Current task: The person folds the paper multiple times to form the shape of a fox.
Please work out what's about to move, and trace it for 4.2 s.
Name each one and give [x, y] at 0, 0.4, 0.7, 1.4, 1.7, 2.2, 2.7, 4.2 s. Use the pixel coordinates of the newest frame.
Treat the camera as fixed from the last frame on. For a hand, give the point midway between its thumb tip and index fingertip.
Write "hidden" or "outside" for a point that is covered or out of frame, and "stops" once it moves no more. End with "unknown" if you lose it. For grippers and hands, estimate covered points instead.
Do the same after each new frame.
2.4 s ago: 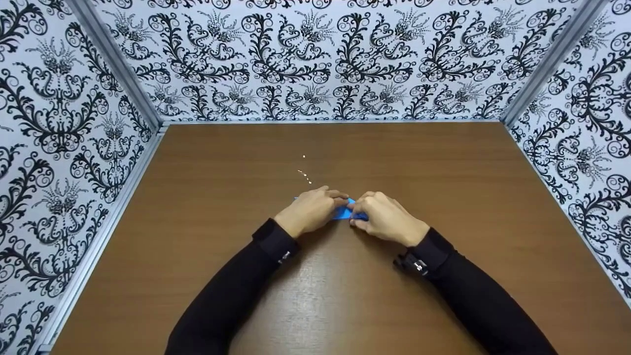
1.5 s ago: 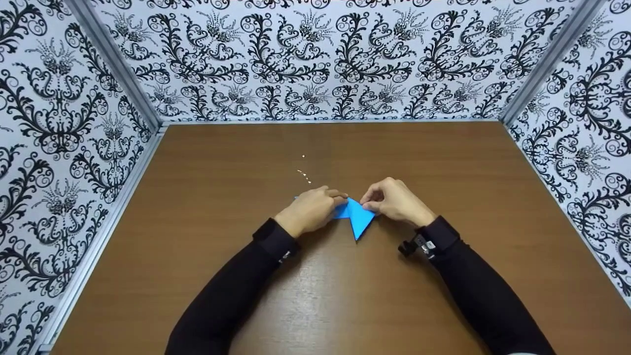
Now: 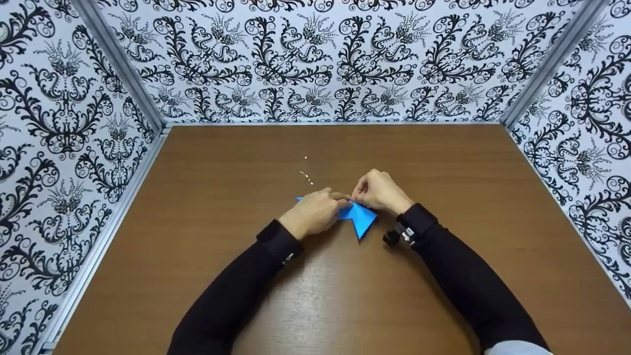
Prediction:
right hand: [357, 201] [358, 203] [364, 207] [375, 216] [379, 219] [379, 220] [372, 211] [358, 211]

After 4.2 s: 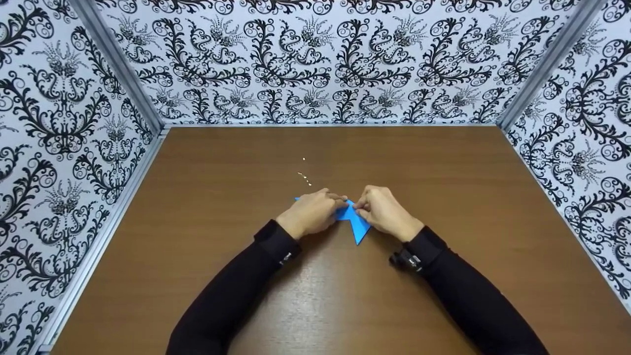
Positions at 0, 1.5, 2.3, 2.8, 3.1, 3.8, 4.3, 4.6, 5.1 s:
left hand: [344, 212] [321, 205] [330, 204] [337, 216] [338, 218] [344, 229] stops

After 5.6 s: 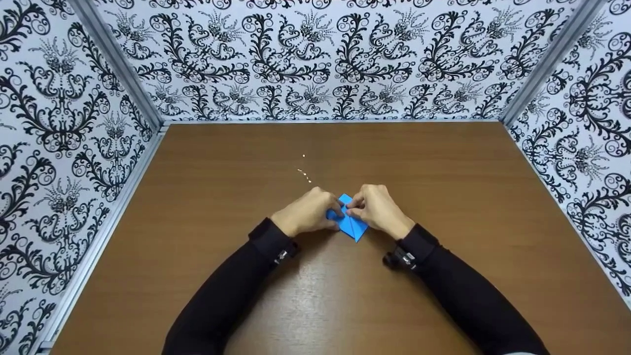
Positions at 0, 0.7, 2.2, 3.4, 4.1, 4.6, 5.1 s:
left hand: [344, 223] [344, 204] [334, 214] [319, 230] [321, 227] [333, 230] [347, 241]

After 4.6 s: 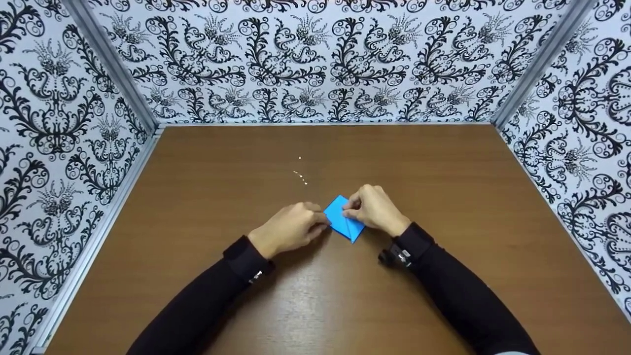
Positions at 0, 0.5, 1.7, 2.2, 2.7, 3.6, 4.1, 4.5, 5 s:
blue origami paper: [343, 219] [344, 218] [346, 216] [345, 216] [346, 216] [349, 183] [344, 168] [338, 166] [337, 169]
left hand: [329, 231] [343, 242] [343, 242] [343, 241] [344, 242] [338, 223] [333, 217] [328, 212] [321, 205]
right hand: [345, 214] [344, 214] [344, 200] [343, 200] [343, 199] [353, 164] [352, 155] [348, 160] [348, 174]

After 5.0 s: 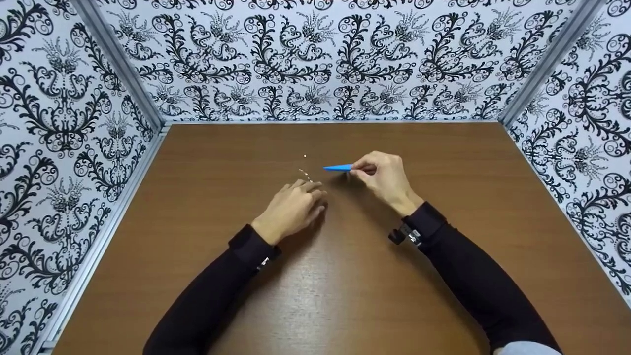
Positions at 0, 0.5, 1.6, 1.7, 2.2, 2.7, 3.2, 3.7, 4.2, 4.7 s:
blue origami paper: [343, 168] [344, 183] stops
left hand: [327, 203] [324, 201] [327, 201] [328, 201] [341, 203] [341, 209] stops
right hand: [353, 172] [351, 199] [351, 206] [353, 203] [357, 190] [358, 189] [354, 193] [351, 203] stops

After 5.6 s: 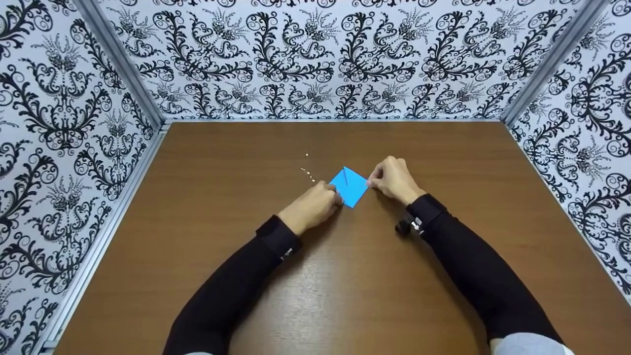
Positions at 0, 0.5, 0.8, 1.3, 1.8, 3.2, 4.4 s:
left hand: [340, 210] [341, 210] [340, 209] [342, 209] [342, 205] [350, 204] [333, 194]
right hand: [370, 185] [372, 182] [368, 180] [356, 196] [356, 200] stops

